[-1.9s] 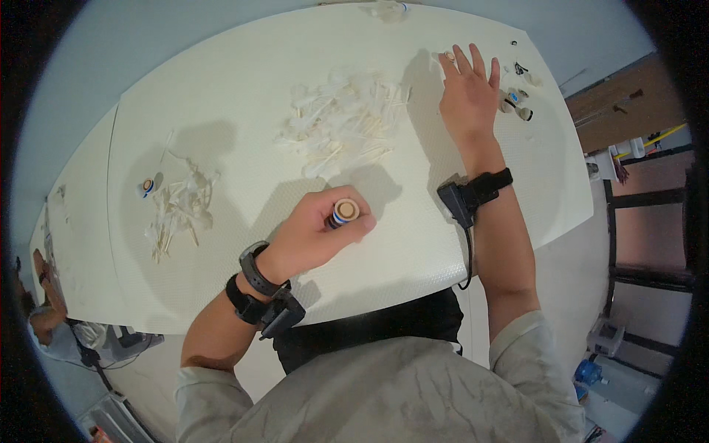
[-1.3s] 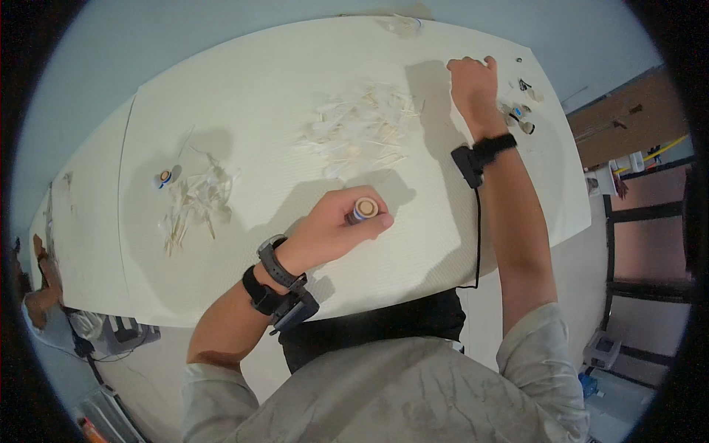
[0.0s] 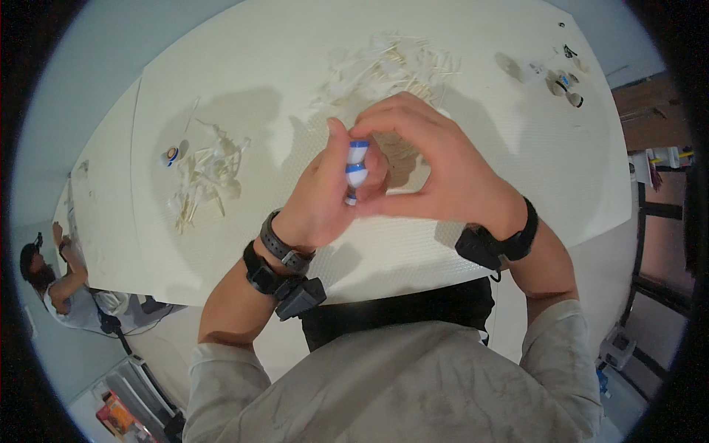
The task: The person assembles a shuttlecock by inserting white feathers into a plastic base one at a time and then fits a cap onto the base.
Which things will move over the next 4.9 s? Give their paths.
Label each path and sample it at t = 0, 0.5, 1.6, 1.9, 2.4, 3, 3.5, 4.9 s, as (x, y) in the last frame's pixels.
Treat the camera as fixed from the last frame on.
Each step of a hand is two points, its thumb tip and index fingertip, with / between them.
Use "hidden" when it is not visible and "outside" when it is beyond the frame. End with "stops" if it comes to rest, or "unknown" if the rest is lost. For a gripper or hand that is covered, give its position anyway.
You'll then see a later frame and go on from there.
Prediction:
white cork cap with blue band: (358, 151) (344, 146) (338, 154) (339, 155) (338, 156) (340, 154) (342, 155) (342, 177)
white cork cap with blue band: (356, 175) (347, 169) (341, 178) (340, 181) (344, 176) (343, 181) (344, 184) (336, 195)
white cork cap with blue band: (351, 198) (352, 194) (349, 200) (349, 200) (351, 197) (354, 202) (352, 199) (337, 203)
left hand: (323, 116)/(368, 166) (304, 113)/(355, 166) (309, 113)/(362, 151) (301, 114)/(350, 160) (297, 114)/(353, 159) (299, 116)/(362, 157) (301, 118)/(384, 132) (291, 128)/(333, 197)
right hand: (371, 195)/(364, 141) (369, 196)/(356, 156) (365, 196)/(342, 160) (364, 199)/(349, 163) (364, 196)/(342, 158) (366, 201)/(349, 162) (363, 196)/(359, 179) (520, 68)/(542, 55)

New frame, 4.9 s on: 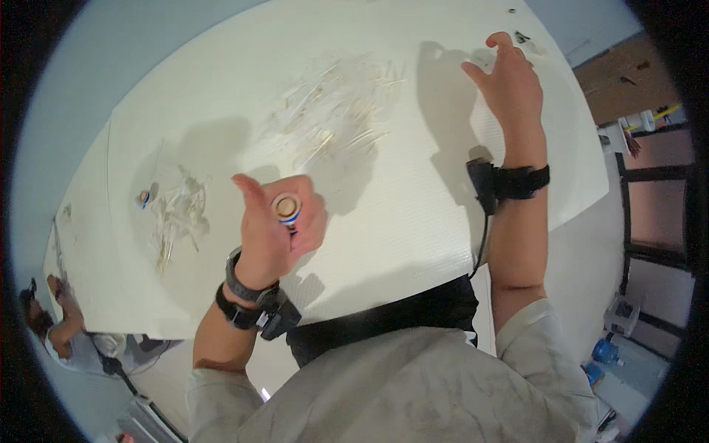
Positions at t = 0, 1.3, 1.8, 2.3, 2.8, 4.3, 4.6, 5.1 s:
white cork cap with blue band: (286, 207) (317, 209) (328, 138) (444, 68) stops
white cork cap with blue band: (288, 223) hidden (316, 210) (316, 209) (312, 215) (304, 230) (303, 227) (305, 220)
white plastic shuttlecock frame: (483, 59) (318, 185) (347, 109) (450, 80) stops
white plastic shuttlecock frame: hidden hidden hidden (491, 24) (312, 185) (296, 217) (303, 215) (302, 217)
left hand: (237, 168)/(289, 224) (355, 213)/(348, 199) (357, 208)/(335, 220) (353, 199)/(328, 216) (273, 147)/(338, 192) (277, 152)/(319, 166) (280, 156)/(320, 161) (282, 157)/(324, 157)
right hand: (471, 63)/(492, 46) (346, 206)/(341, 191) (364, 129)/(368, 119) (471, 32)/(481, 31) (338, 200)/(332, 187) (328, 230)/(287, 192) (326, 231)/(286, 194) (323, 223)/(283, 198)

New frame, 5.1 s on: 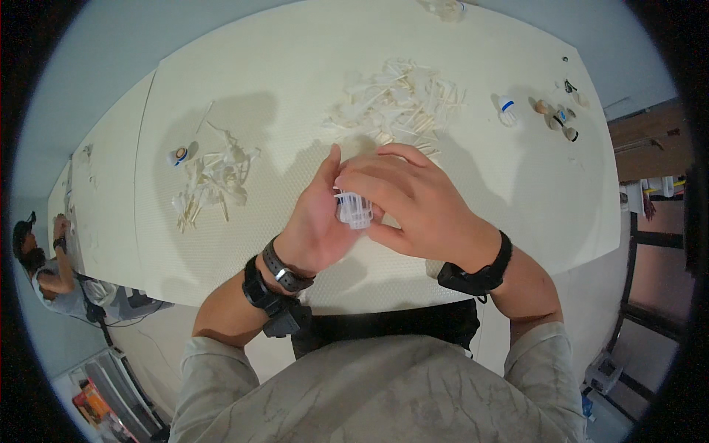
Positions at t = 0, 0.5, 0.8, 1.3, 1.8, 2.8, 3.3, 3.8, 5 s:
white cork cap with blue band: (348, 214) (353, 207) (356, 209) (372, 176) (365, 172) (360, 184) (382, 156) (380, 161) (333, 136)
white cork cap with blue band: hidden hidden (353, 226) (364, 217) (360, 207) (361, 202) (385, 181) (384, 185) (349, 154)
white plastic shuttlecock frame: (354, 209) (358, 218) (368, 187) (428, 126) (423, 169) (398, 201) (435, 200) (434, 203) (407, 175)
left hand: (336, 148)/(378, 158) (325, 140)/(382, 163) (328, 140)/(382, 175) (368, 153)/(397, 155) (353, 154)/(386, 162) (354, 170)/(369, 133) (363, 165)/(393, 168) (365, 171)/(398, 177) (327, 151)/(356, 133)
right hand: (367, 220)/(341, 188) (367, 219)/(341, 193) (377, 214)/(353, 171) (407, 147)/(411, 94) (391, 181)/(397, 153) (375, 207)/(378, 183) (392, 196)/(409, 175) (391, 201)/(407, 175) (381, 177)/(381, 141)

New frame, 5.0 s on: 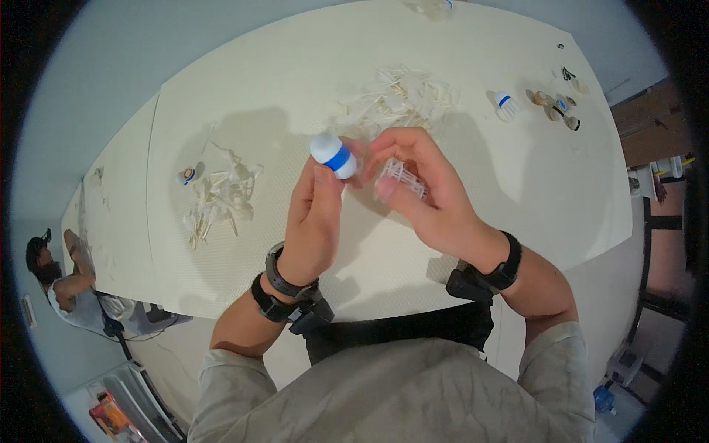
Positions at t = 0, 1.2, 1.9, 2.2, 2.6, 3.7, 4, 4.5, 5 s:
white cork cap with blue band: (327, 150) (374, 188) (377, 179) (375, 183) (377, 182) (386, 156) (548, 68) (526, 88) (517, 69)
white cork cap with blue band: (345, 165) (393, 189) (392, 179) (390, 183) (392, 183) (392, 169) hidden hidden hidden
white plastic shuttlecock frame: (402, 182) (396, 188) (396, 178) (392, 180) (393, 182) (395, 172) (555, 80) (536, 94) (536, 90)
left hand: (321, 164)/(350, 144) (371, 207)/(369, 142) (365, 196)/(360, 167) (367, 200)/(360, 171) (370, 199)/(367, 171) (361, 184)/(369, 155) (354, 180)/(334, 126) (355, 183)/(345, 134) (358, 186)/(357, 148)
right hand: (376, 186)/(373, 150) (396, 220)/(366, 119) (384, 211)/(379, 106) (384, 214)/(377, 111) (383, 214)/(375, 109) (388, 182)/(379, 133) (529, 71)/(542, 56) (514, 89)/(526, 73) (531, 91)/(534, 86)

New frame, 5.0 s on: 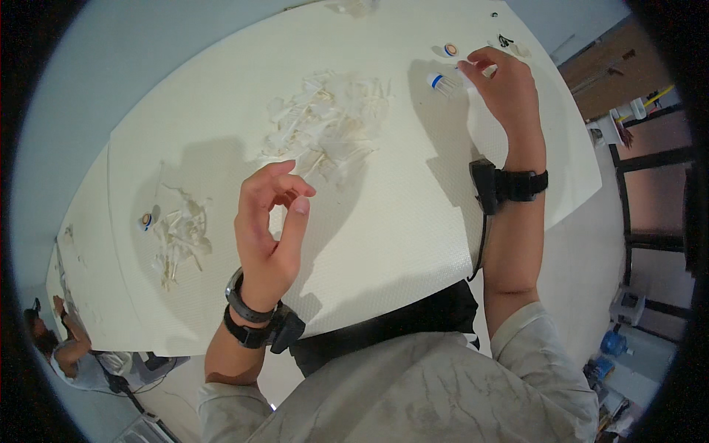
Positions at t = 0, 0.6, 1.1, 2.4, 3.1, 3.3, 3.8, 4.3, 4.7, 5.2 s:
white cork cap with blue band: (434, 81) (434, 81) (434, 81) (434, 81) (434, 81) (426, 81) (323, 240) (316, 234) (302, 224) (288, 221)
white cork cap with blue band: hidden (476, 58) hidden (457, 77) stops
white plastic shuttlecock frame: (448, 86) (448, 86) (448, 86) (448, 86) (448, 88) (442, 83) (336, 231) (330, 217) (311, 206) (291, 206)
white plastic shuttlecock frame: (473, 64) (472, 58) (461, 75) (414, 56) stops
white feather: hidden hidden hidden hidden hidden hidden hidden hidden (345, 108) (335, 152)
left hand: (299, 201)/(289, 164) (302, 201)/(293, 164) (304, 203)/(294, 164) (305, 204)/(298, 165) (305, 202)/(299, 170) (309, 203)/(304, 171) (363, 241)/(363, 196) (358, 230)/(349, 180) (342, 209)/(340, 193) (319, 197)/(324, 198)
right hand: (467, 66)/(470, 61) (472, 75)/(470, 49) (467, 84)/(458, 60) (461, 79)/(451, 64) (440, 85)/(454, 73) (433, 82)/(445, 65) (383, 93)/(378, 78) (355, 120)/(347, 111) (343, 130)/(343, 126) (329, 178)/(320, 173)

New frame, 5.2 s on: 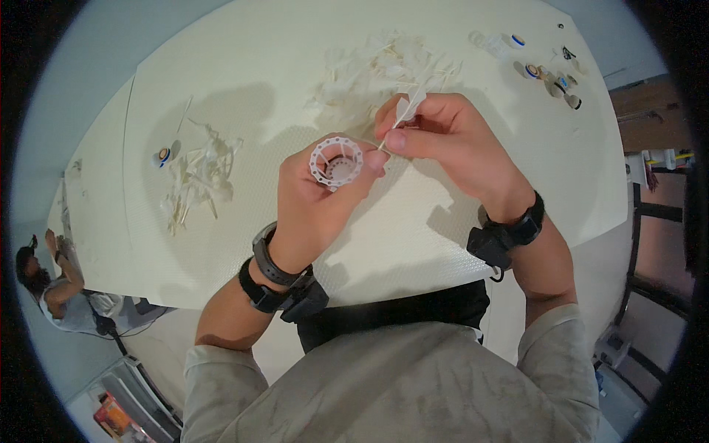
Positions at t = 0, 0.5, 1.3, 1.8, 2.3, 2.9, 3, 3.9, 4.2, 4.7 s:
white plastic shuttlecock frame: (336, 163) (329, 162) (359, 170) (357, 168) (366, 169) (367, 172) (370, 173) (348, 168) (344, 160) (332, 158)
white feather: (403, 113) (392, 109) (411, 115) (406, 117) (393, 131) (393, 135) (394, 134) (367, 136) (357, 127) (342, 121)
left hand: (374, 158)/(376, 161) (374, 161)/(367, 164) (392, 182)/(383, 164) (398, 179)/(382, 160) (400, 187)/(383, 163) (408, 190)/(386, 170) (409, 191)/(387, 170) (392, 174)/(380, 150) (383, 160)/(374, 149) (371, 156)/(371, 150)
right hand: (392, 139)/(380, 132) (384, 131)/(380, 122) (402, 126)/(409, 126) (394, 132)/(405, 131) (390, 141)/(398, 133) (397, 145)/(400, 134) (398, 146)/(399, 134) (414, 103)/(415, 96) (412, 86)/(402, 68) (410, 83)/(400, 77)

